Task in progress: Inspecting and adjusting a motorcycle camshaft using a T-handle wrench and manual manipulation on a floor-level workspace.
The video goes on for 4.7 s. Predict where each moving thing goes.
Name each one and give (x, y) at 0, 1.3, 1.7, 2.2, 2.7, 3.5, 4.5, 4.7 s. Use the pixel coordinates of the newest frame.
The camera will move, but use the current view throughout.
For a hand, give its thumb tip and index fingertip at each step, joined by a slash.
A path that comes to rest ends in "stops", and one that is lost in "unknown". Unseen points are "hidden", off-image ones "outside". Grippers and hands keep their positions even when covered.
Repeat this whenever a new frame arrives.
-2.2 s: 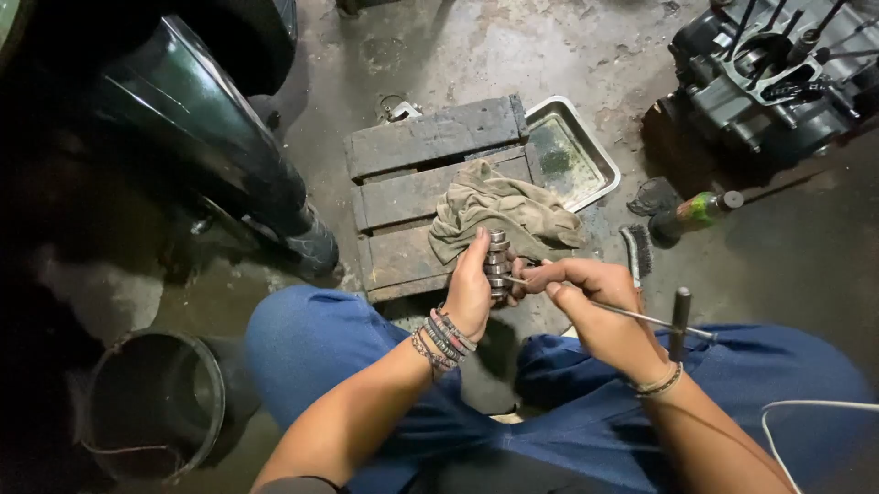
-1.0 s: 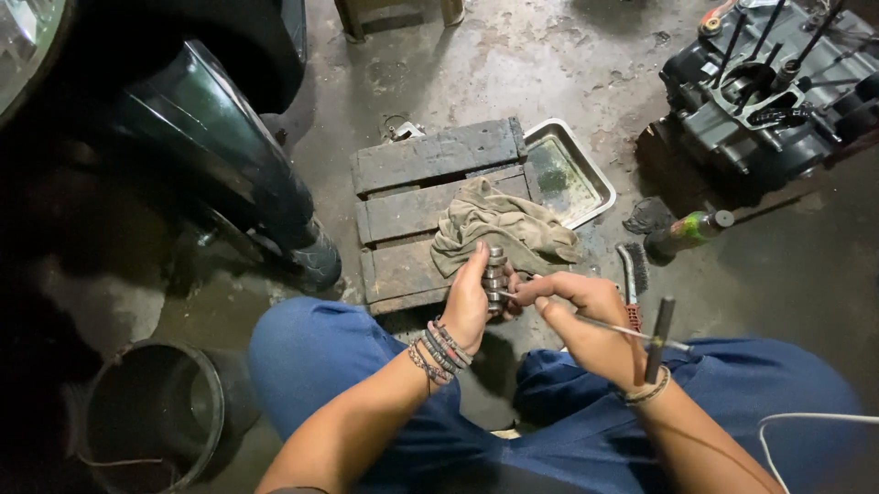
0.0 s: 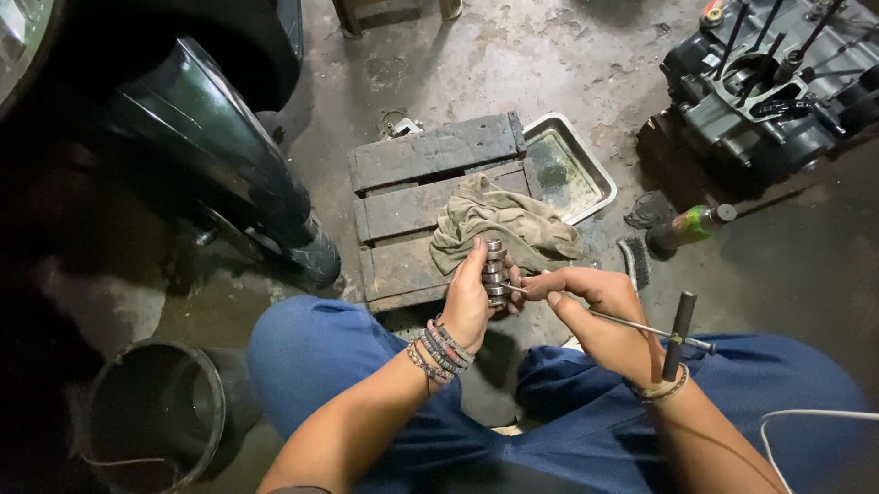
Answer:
left hand: (476, 236)/(508, 264) (472, 233)/(503, 255) (480, 239)/(513, 251) (488, 247)/(507, 254) (495, 246)/(504, 247) (489, 249)/(519, 248) (490, 244)/(515, 249) (479, 242)/(516, 251)
right hand: (556, 293)/(530, 296) (548, 307)/(541, 305) (551, 307)/(543, 307) (556, 306)/(546, 309) (544, 306)/(535, 307) (549, 309)/(539, 311) (558, 305)/(545, 307) (546, 308)/(536, 309)

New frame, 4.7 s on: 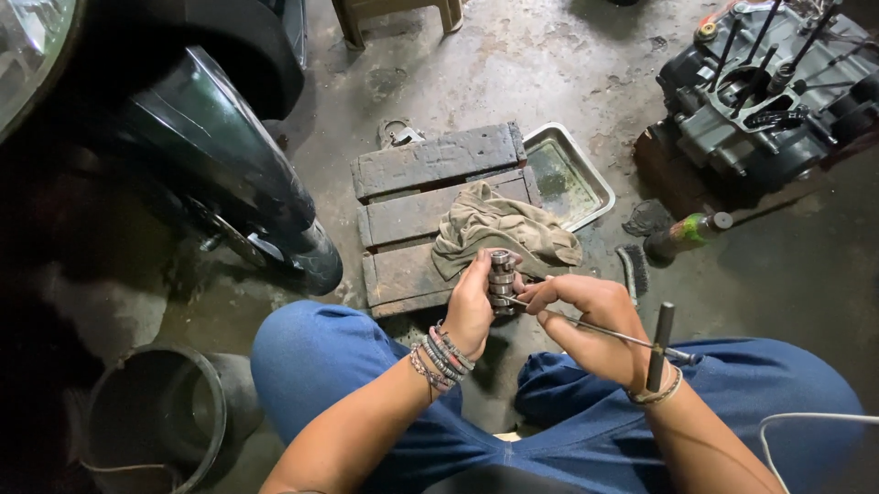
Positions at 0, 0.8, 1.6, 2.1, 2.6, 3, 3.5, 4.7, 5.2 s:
metal T-handle wrench: (613, 333) (631, 333) (634, 330) (613, 337) stops
left hand: (477, 248)/(514, 257) (502, 253)/(508, 266) (493, 251)/(508, 253) (481, 251)/(501, 247) (480, 249)/(501, 244) (483, 251)/(503, 244) (491, 256)/(510, 249) (482, 253)/(504, 233) (477, 249)/(500, 232)
right hand: (544, 312)/(534, 313) (560, 321)/(546, 321) (561, 318)/(547, 316) (538, 313)/(532, 316) (544, 312)/(536, 314) (546, 313)/(533, 315) (553, 324)/(540, 316) (556, 316)/(544, 314) (542, 310)/(531, 311)

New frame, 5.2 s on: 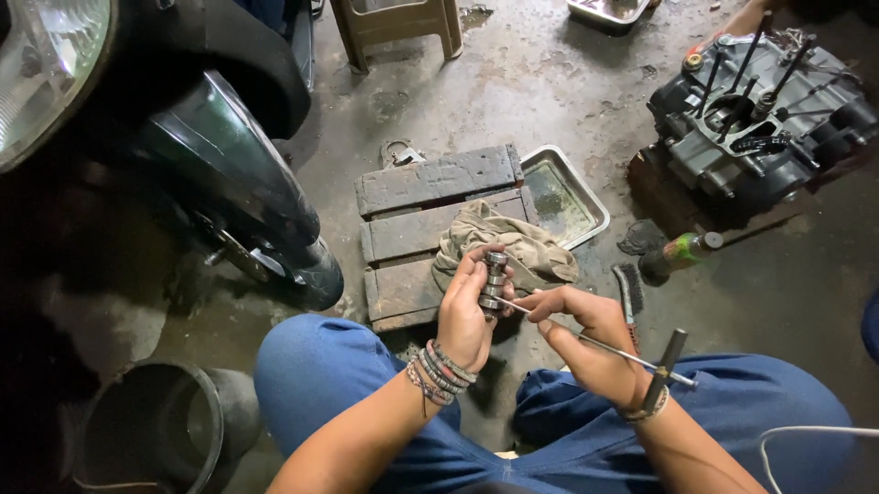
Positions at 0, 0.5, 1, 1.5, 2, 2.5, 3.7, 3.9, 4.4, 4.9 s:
steel camshaft with bearings: (493, 284) (501, 293) (505, 297) (501, 293) (509, 293) (502, 297) (498, 295) stops
metal T-handle wrench: (614, 350) (613, 352) (628, 350) (633, 350) (632, 349) (617, 362) (622, 340) stops
left hand: (477, 262)/(499, 246) (500, 273)/(508, 249) (500, 273)/(511, 258) (485, 267)/(505, 254) (494, 269)/(502, 253) (488, 266)/(505, 253) (484, 267)/(501, 254) (478, 266)/(496, 252) stops
right hand: (540, 322)/(530, 323) (541, 323)/(530, 324) (556, 329)/(543, 329) (559, 327)/(548, 328) (555, 325)/(546, 326) (533, 328)/(521, 322) (540, 315)/(519, 317) (540, 315)/(521, 317) (546, 317)/(528, 320) (537, 318)/(522, 322)

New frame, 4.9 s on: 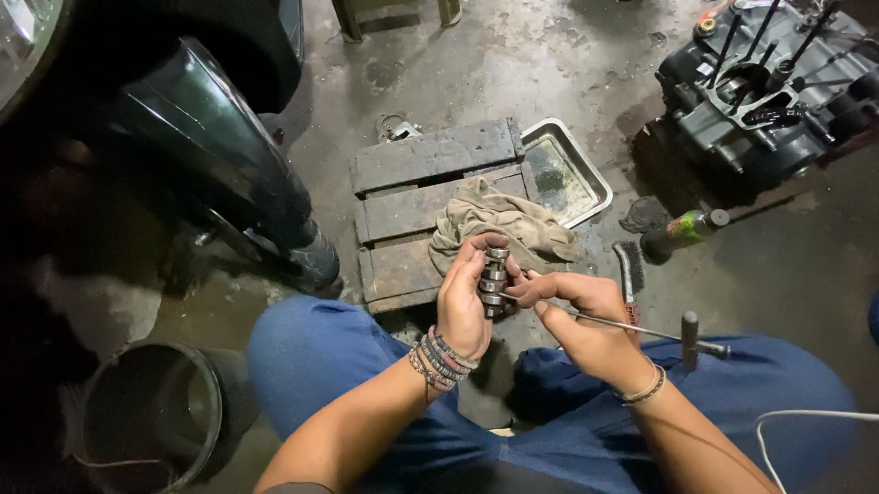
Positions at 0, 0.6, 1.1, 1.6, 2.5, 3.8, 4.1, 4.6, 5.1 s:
metal T-handle wrench: (630, 327) (632, 328) (631, 327) (620, 335) (607, 311) (618, 329) (621, 336) (623, 344) (622, 347)

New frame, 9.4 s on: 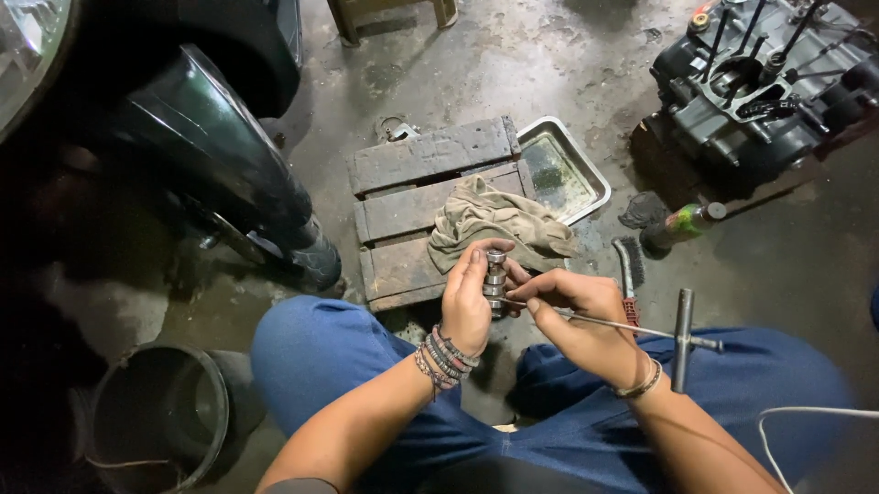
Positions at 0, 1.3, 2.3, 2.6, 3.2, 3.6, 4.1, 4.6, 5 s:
metal T-handle wrench: (626, 327) (622, 331) (622, 330) (618, 332) (617, 331) (618, 328) (620, 326) (619, 324) (611, 339)

